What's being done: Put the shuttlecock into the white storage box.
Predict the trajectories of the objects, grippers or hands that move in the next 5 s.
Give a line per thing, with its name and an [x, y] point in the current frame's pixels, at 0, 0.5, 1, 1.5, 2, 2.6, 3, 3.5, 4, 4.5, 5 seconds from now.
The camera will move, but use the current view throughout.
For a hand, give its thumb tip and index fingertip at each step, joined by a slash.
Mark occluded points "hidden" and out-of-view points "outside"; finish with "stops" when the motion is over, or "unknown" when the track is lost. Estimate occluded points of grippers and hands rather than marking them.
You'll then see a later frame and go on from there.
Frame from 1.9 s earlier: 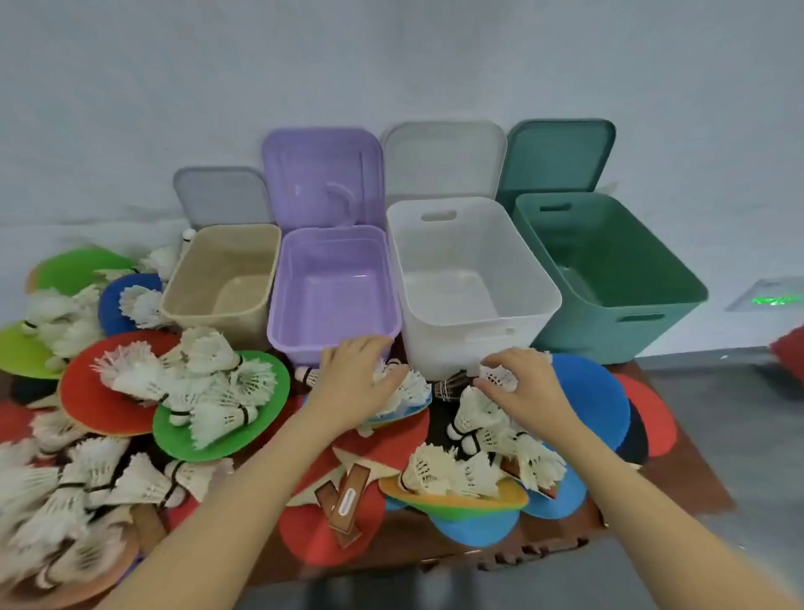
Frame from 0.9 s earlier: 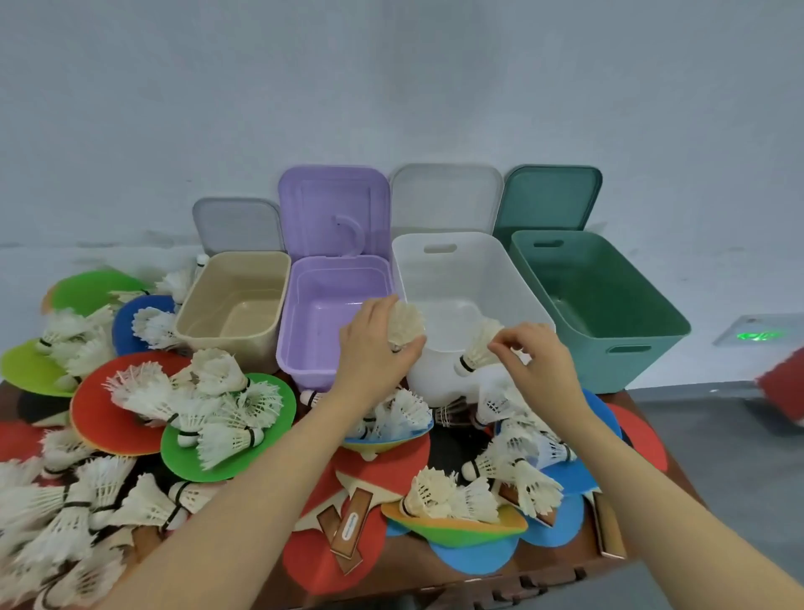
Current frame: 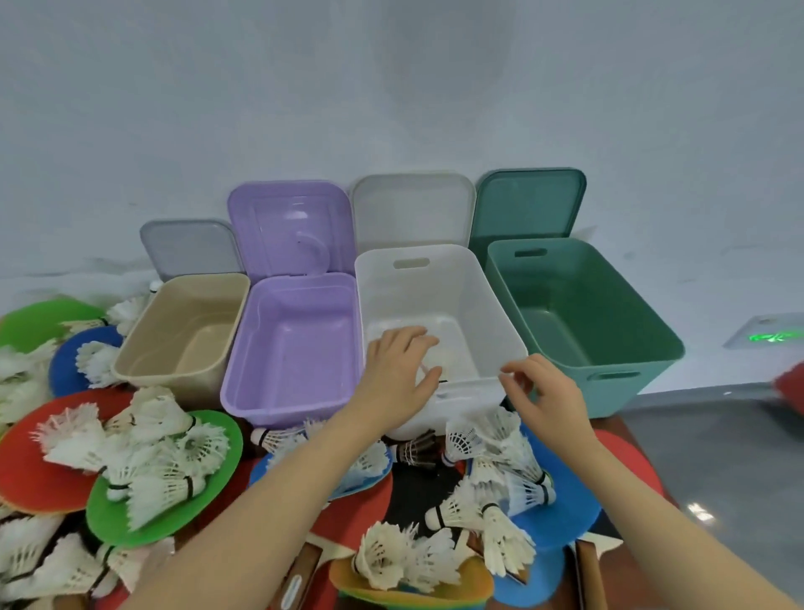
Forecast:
white feather shuttlecock: [400, 344] [408, 367] [408, 367] [408, 367] [408, 367] [408, 367] [408, 367] [408, 367] hidden hidden hidden
white feather shuttlecock: [447, 354] [432, 367] [432, 367] [432, 367] [432, 367] [432, 367] [432, 367] [432, 367] hidden hidden hidden
white shuttlecock: [461, 441] [461, 441] [469, 441] [442, 351] hidden hidden hidden hidden hidden hidden hidden
white feather shuttlecock: [498, 426] [498, 426] [510, 413] [499, 347] hidden hidden hidden hidden hidden hidden hidden
white feather shuttlecock: [455, 509] [455, 509] [455, 509] [455, 509] [455, 509] [455, 509] [462, 497] [450, 485] [432, 377] [440, 360] hidden
white feather shuttlecock: hidden hidden hidden [506, 443] [506, 443] [506, 443] [501, 435] [514, 425] [519, 375] [475, 323] hidden
left hand: [439, 364]/[434, 339] [473, 445]/[472, 421] [467, 443]/[462, 443] [446, 362]/[439, 365] [413, 342]/[405, 316] [473, 461]/[467, 435] [492, 505]/[470, 461] [467, 492]/[459, 459] [452, 384]/[437, 358] [422, 327]/[408, 293] [424, 444]/[418, 415]
right hand: [503, 378]/[501, 375] [517, 432]/[517, 431] [531, 426]/[532, 426] [523, 356]/[524, 356] [500, 340]/[496, 326] [525, 456]/[520, 426] [514, 432]/[511, 430] [535, 433]/[530, 430] [539, 367]/[533, 366] [504, 313]/[495, 302] [489, 451]/[486, 439]

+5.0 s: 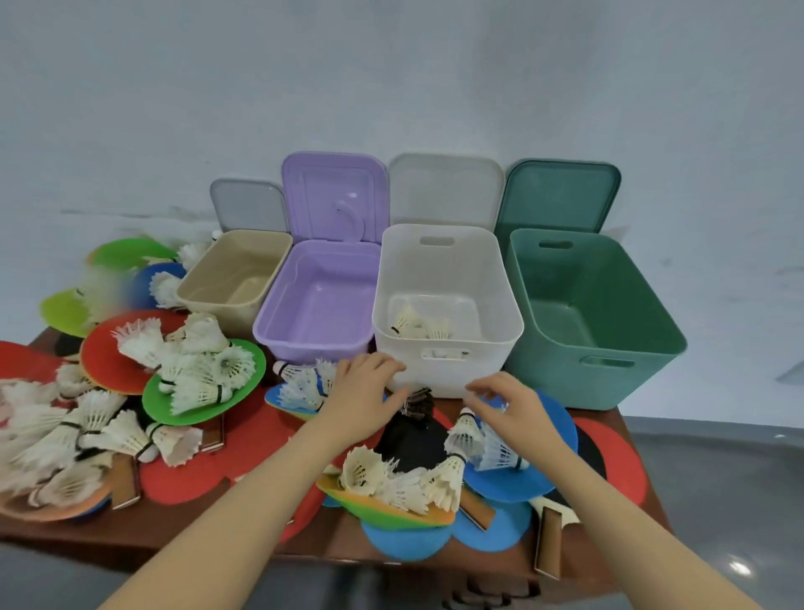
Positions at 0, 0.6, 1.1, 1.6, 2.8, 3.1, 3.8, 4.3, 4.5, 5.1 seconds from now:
white feather shuttlecock: [363, 469] [366, 470] [363, 450] [405, 317] hidden hidden hidden hidden hidden hidden
white feather shuttlecock: [446, 482] [444, 469] [443, 462] [466, 315] hidden hidden hidden hidden hidden hidden
white plastic shuttlecock: [499, 453] [499, 453] [499, 453] [499, 453] [499, 453] [500, 441] [469, 395] [431, 282] hidden hidden
white feather shuttlecock: [506, 424] [506, 424] [506, 424] [506, 424] [506, 424] [511, 408] [516, 377] [487, 291] hidden hidden
left hand: [408, 383]/[408, 361] [363, 448]/[356, 419] [365, 424]/[369, 415] [401, 293]/[402, 294] [483, 426]/[474, 412] [500, 433]/[488, 419] [459, 385]/[463, 386] [422, 283]/[423, 283] [407, 305]/[408, 295] [321, 360]/[320, 347]
right hand: [465, 400]/[464, 389] [464, 452]/[462, 456] [463, 443]/[461, 443] [487, 301]/[485, 300] [511, 425]/[510, 410] [516, 421]/[520, 419] [529, 383]/[531, 385] [496, 299]/[498, 298] [485, 316]/[483, 302] [374, 386]/[379, 376]

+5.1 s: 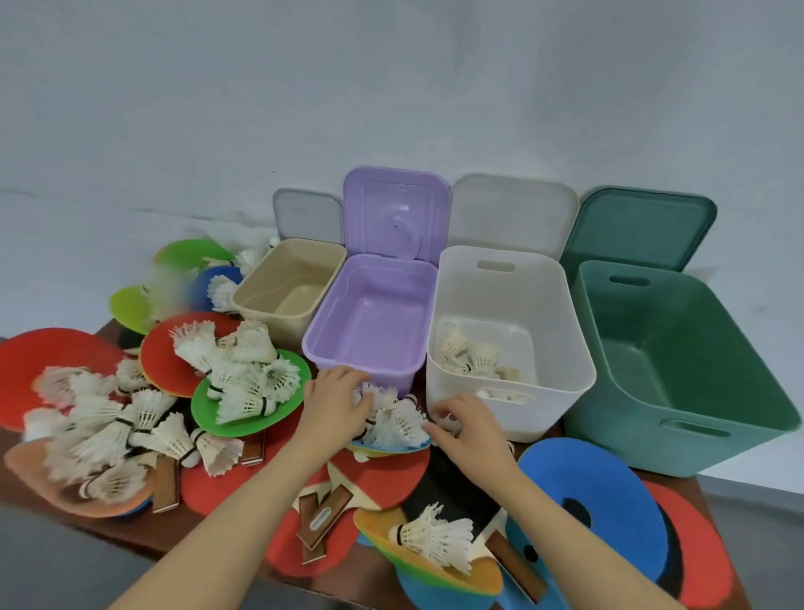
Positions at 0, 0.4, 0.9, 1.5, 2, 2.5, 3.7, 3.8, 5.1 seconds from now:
white shuttlecock: [373, 399] [353, 405] [347, 397] [443, 298] [451, 322] hidden hidden hidden hidden
white feather shuttlecock: [406, 421] [407, 412] [412, 408] [498, 305] [490, 337] hidden hidden hidden hidden
white shuttlecock: hidden hidden hidden [374, 403] [374, 403] [374, 403] [387, 314] [406, 298] hidden
white feather shuttlecock: hidden hidden hidden [397, 413] [397, 413] [397, 413] [423, 332] [443, 312] hidden
left hand: [370, 388]/[370, 373] [361, 403]/[361, 382] [344, 391]/[350, 393] [445, 285]/[449, 280] [446, 298]/[447, 282] [356, 366]/[360, 367] [372, 315]/[376, 312] [393, 297]/[396, 293] [295, 356]/[306, 356]
right hand: [424, 424]/[430, 412] [414, 416]/[414, 421] [425, 414]/[424, 416] [515, 306]/[514, 309] [502, 318]/[502, 313] [391, 391]/[395, 390] [436, 338]/[431, 337] [457, 317]/[452, 315] [377, 384]/[380, 380]

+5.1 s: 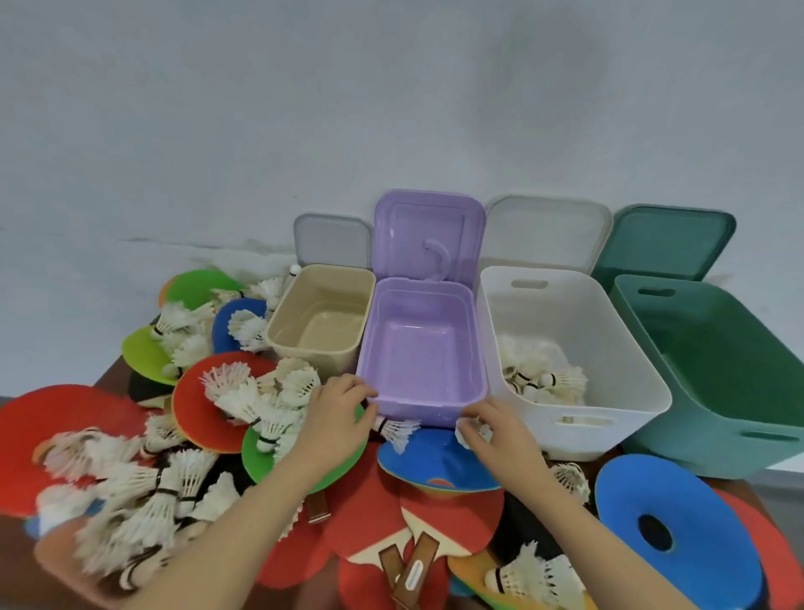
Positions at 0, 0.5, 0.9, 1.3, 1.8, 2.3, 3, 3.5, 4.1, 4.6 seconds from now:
white feather shuttlecock: hidden [280, 385] [297, 383] [294, 345] [466, 289] [528, 306] hidden hidden hidden hidden
white feather shuttlecock: [333, 422] [333, 422] [331, 429] [334, 399] [507, 326] hidden hidden hidden hidden hidden
white feather shuttlecock: hidden hidden hidden hidden hidden hidden [269, 414] [251, 416] [272, 353] [469, 289]
white feather shuttlecock: hidden hidden hidden hidden hidden hidden [298, 423] [284, 434] [342, 407] [515, 320]
left hand: [377, 401]/[377, 398] [303, 414]/[303, 386] [306, 389]/[308, 389] [295, 348]/[297, 349] [466, 286]/[465, 290] [526, 287]/[527, 273] [345, 326]/[354, 316] [271, 403]/[284, 383] [291, 356]/[298, 358] [469, 290]/[470, 289]
right hand: [460, 423]/[459, 416] [360, 413]/[356, 403] [337, 407]/[333, 408] [345, 375]/[341, 379] [526, 319]/[522, 316] [576, 305]/[576, 294] [397, 346]/[395, 336] [267, 449]/[300, 429] [357, 389]/[351, 392] [534, 306]/[529, 305]

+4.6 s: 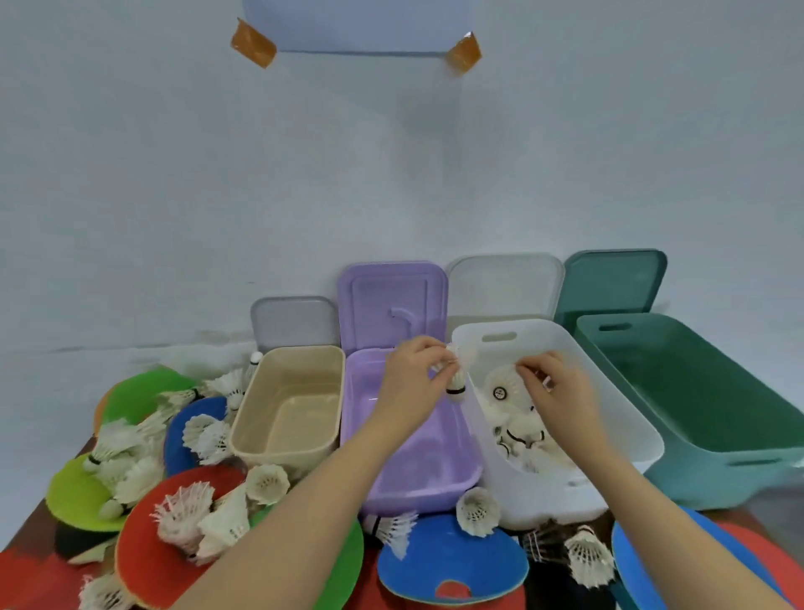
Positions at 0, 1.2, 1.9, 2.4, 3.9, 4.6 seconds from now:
white feather shuttlecock: [226, 522] [226, 522] [211, 527] [212, 533] [442, 355] [526, 384]
white feather shuttlecock: [280, 586] [280, 586] [271, 554] [286, 548] [497, 395] hidden
left hand: [453, 364]/[453, 362] [331, 435]/[330, 413] [229, 503]/[234, 503] [232, 507]/[234, 513] [427, 354]/[430, 357] [500, 380]/[493, 355]
right hand: [520, 371]/[514, 370] [398, 434]/[393, 425] [283, 545]/[284, 546] [311, 543]/[306, 538] [501, 405]/[509, 383] [556, 402]/[552, 377]

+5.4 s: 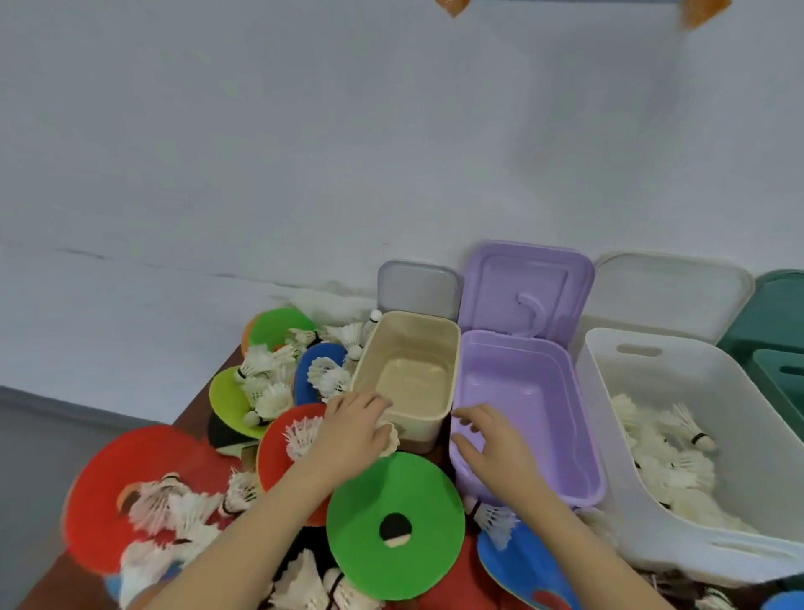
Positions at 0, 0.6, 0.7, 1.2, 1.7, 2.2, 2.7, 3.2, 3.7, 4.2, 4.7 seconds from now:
ragged white feather shuttlecock: [303, 438] [313, 436] [313, 436] [324, 410] [315, 398] [381, 358] [627, 375] [645, 417] hidden hidden hidden
cream feather shuttlecock: [387, 438] [387, 438] [387, 438] [376, 438] [367, 437] [431, 399] [699, 411] [695, 424] hidden hidden hidden
left hand: [391, 418]/[397, 393] [311, 448]/[316, 434] [311, 440]/[316, 438] [315, 419]/[315, 421] [299, 407]/[302, 407] [367, 366]/[367, 362] [624, 380]/[614, 381] [647, 407]/[643, 380] [536, 421]/[524, 410] [330, 435]/[335, 414] [314, 450]/[314, 447]
right hand: [453, 431]/[451, 413] [379, 459]/[379, 458] [383, 461]/[382, 457] [373, 458]/[377, 435] [369, 456]/[366, 454] [434, 413]/[435, 417] [713, 430]/[714, 429] [724, 431]/[717, 418] [599, 434]/[589, 423] [387, 453]/[387, 440] [349, 452]/[347, 441]

